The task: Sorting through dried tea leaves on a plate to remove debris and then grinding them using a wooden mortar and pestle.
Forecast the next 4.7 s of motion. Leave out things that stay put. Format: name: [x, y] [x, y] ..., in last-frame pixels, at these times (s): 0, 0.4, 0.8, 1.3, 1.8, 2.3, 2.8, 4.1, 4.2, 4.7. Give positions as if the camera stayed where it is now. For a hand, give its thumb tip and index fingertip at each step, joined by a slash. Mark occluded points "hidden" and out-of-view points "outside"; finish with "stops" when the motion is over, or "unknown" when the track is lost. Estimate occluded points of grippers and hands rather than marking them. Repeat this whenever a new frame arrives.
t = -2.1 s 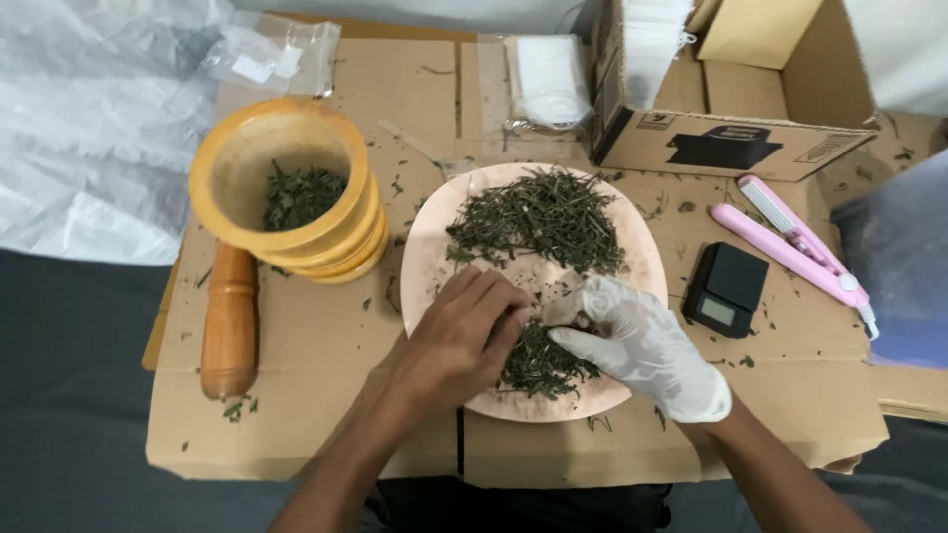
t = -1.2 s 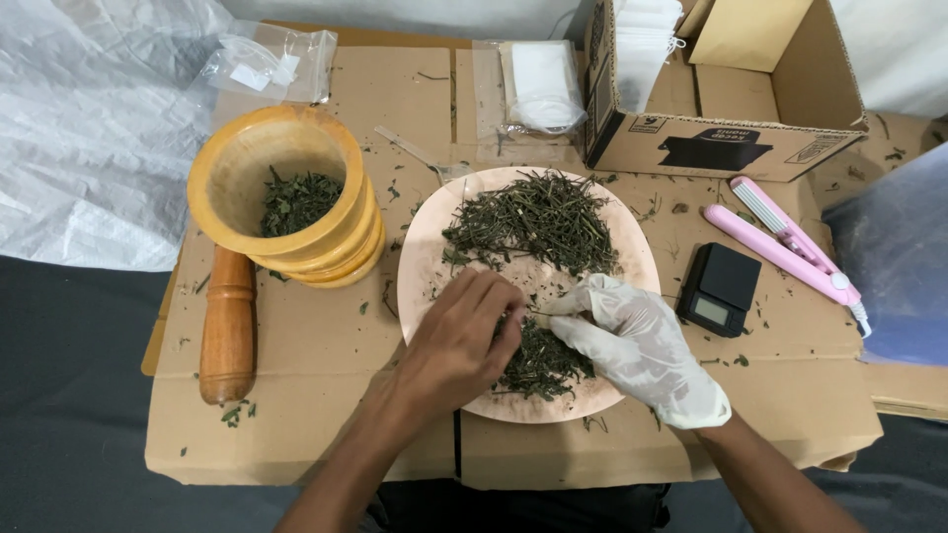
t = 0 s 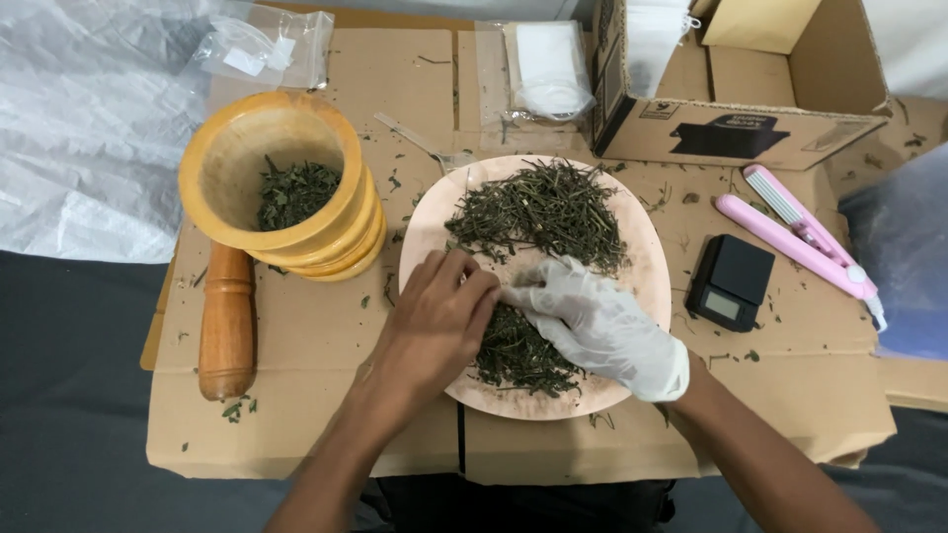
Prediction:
pinch of dried tea leaves: hidden hidden hidden hidden hidden hidden hidden [548, 333] [549, 330] [554, 240]
left hand: [494, 293]/[492, 293] [506, 335]/[518, 341] [503, 332]/[512, 341] [518, 324]/[519, 326] [504, 319]/[499, 319] [498, 307]/[499, 304] [490, 306]/[495, 303] [514, 257]/[511, 259] [531, 220]/[528, 226] [479, 265]/[500, 248]
right hand: [526, 316]/[504, 302] [540, 330]/[526, 312] [549, 329]/[540, 314] [530, 325]/[523, 305] [594, 239]/[591, 244] [538, 346]/[536, 314] [523, 344]/[508, 320] [547, 345]/[540, 322] [546, 343]/[540, 320] [562, 241]/[550, 220]

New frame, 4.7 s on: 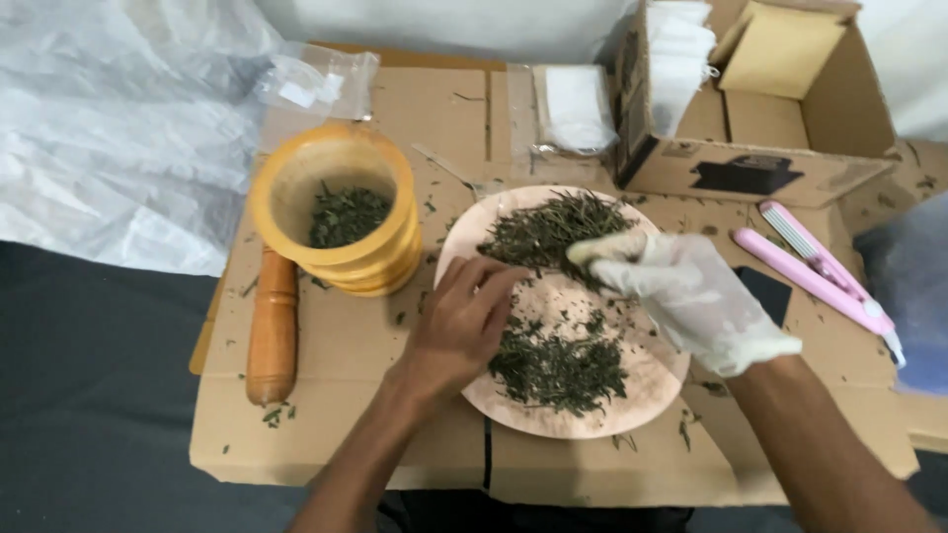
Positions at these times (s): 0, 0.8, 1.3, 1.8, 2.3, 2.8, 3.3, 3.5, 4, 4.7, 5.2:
left hand: [510, 288]/[530, 272] [500, 282]/[524, 270] [495, 294]/[518, 283] [502, 312]/[527, 299] [509, 320]/[531, 305] [512, 359]/[519, 348] [515, 360]/[518, 353] [520, 353]/[526, 341] [530, 351]/[540, 339] [480, 353]/[484, 337] [504, 343]/[502, 341]
right hand: [591, 267]/[579, 248] [523, 241]/[505, 235] [604, 358]/[588, 333] [593, 374]/[572, 343] [590, 362]/[579, 334] [587, 356]/[578, 327] [600, 352]/[585, 324] [593, 363]/[576, 346] [606, 331]/[603, 310] [535, 232]/[419, 100] [575, 364]/[558, 335]

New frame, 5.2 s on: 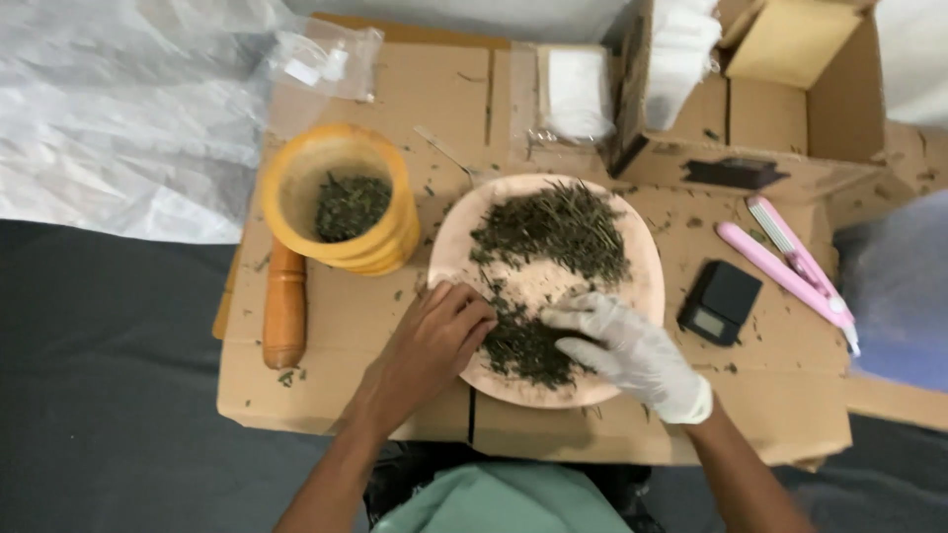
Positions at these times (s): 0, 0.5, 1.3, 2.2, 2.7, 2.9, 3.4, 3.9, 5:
left hand: [493, 323]/[491, 321] [506, 337]/[502, 339] [499, 327]/[504, 334] [510, 331]/[508, 336] [501, 304]/[512, 299] [514, 304]/[522, 292] [498, 336]/[498, 323] [494, 321]/[497, 317] [494, 306]/[501, 304]
right hand: [555, 345]/[542, 318] [547, 359]/[533, 337] [534, 257]/[519, 251] [328, 191]/[320, 169] [509, 294]/[502, 282] [514, 306]/[518, 299] [547, 336]/[537, 320] [506, 356]/[506, 341] [512, 344]/[506, 313]

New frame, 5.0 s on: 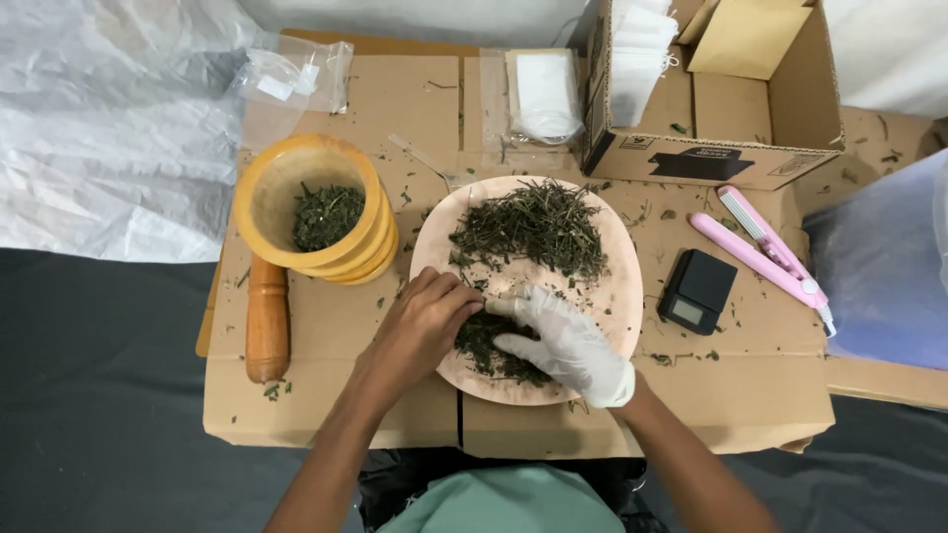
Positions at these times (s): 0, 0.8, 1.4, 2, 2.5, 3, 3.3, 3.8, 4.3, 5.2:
left hand: [475, 307]/[482, 305] [503, 325]/[505, 322] [515, 234]/[512, 232] [464, 333]/[465, 326] [480, 327]/[479, 320] [505, 330]/[503, 325] [491, 295]/[486, 293] [458, 290]/[463, 288] [463, 316]/[470, 309] [496, 322]/[499, 319]
right hand: [495, 343]/[488, 313] [499, 322]/[497, 313] [527, 332]/[522, 331] [494, 321]/[483, 308] [507, 317]/[501, 317] [509, 312]/[506, 305] [530, 323]/[531, 318] [522, 326]/[513, 310] [512, 338]/[499, 313] [533, 307]/[526, 298]

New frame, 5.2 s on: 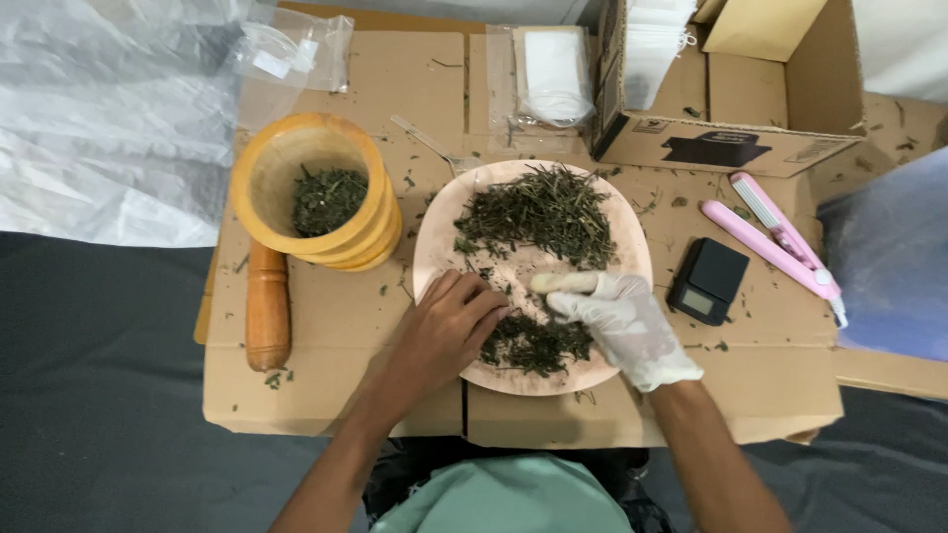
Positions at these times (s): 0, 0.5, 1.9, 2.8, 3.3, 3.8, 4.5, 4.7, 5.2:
left hand: [504, 310]/[507, 307] [459, 287]/[477, 270] [487, 301]/[493, 300] [475, 287]/[477, 286] [450, 305]/[462, 302] [454, 302]/[463, 303] [486, 306]/[490, 274] [495, 304]/[501, 292] [495, 307]/[492, 303]
right hand: [542, 296]/[535, 286] [319, 167]/[295, 126] [518, 308]/[511, 300] [552, 260]/[544, 257] [480, 314]/[470, 290] [487, 307]/[480, 295] [513, 290]/[508, 275] [513, 294]/[500, 285] [509, 312]/[506, 305]

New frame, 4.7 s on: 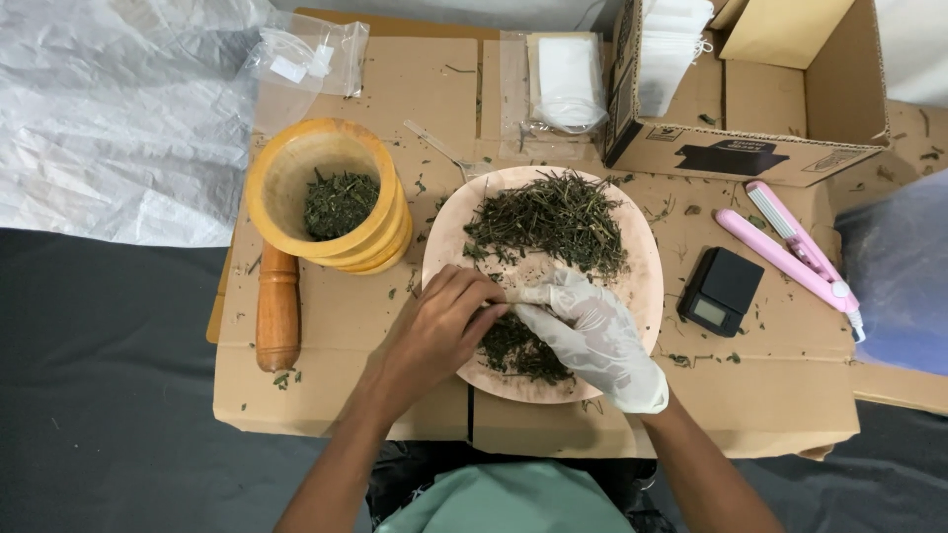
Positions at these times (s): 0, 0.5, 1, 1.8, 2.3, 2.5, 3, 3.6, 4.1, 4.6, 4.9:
left hand: [503, 311]/[509, 300] [503, 315]/[500, 311] [472, 300]/[481, 294] [460, 304]/[465, 304] [456, 300]/[466, 298] [451, 295]/[459, 296] [446, 297]/[451, 300] [473, 317]/[482, 312] [489, 335]/[492, 332] [511, 333]/[512, 332] [510, 324]/[511, 323]
right hand: [521, 302]/[508, 293] [517, 320]/[514, 313] [551, 269]/[554, 286] [485, 328]/[482, 296] [498, 314]/[491, 303] [472, 305]/[474, 292] [460, 302]/[483, 293] [552, 226]/[554, 216] [521, 356]/[523, 347] [534, 340]/[541, 337] [526, 330]/[518, 321]

